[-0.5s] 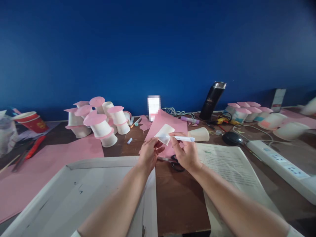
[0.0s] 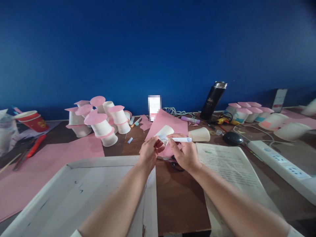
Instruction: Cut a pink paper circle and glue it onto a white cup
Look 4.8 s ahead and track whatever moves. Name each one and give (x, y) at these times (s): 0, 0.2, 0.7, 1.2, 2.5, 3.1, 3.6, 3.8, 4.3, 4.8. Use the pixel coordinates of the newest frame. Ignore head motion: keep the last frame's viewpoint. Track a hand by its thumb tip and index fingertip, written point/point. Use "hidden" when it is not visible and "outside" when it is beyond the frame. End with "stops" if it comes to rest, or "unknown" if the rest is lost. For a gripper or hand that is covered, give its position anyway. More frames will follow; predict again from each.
white glue pen: (181, 140) (180, 139) (180, 138) (179, 138) (173, 138) (185, 136) (181, 138) (181, 139) (181, 138) (186, 138)
left hand: (159, 136)/(159, 138) (160, 136)/(159, 138) (162, 137)/(161, 139) (162, 137)/(161, 140) (166, 140)/(164, 144) (165, 138)/(163, 141) (164, 137)/(163, 140) (165, 137)/(164, 142) (165, 137)/(165, 142) (158, 138)/(159, 138)

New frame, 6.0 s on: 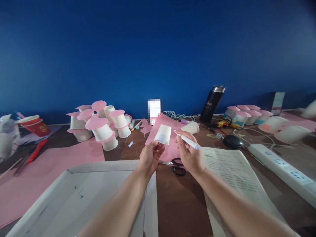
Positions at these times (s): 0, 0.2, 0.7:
white paper cup: (163, 134) (163, 132) (172, 137)
left hand: (157, 141)/(157, 142) (157, 140)/(157, 140) (164, 143)/(164, 144)
right hand: (179, 138)/(176, 134) (177, 137)/(180, 131) (183, 132)/(182, 129)

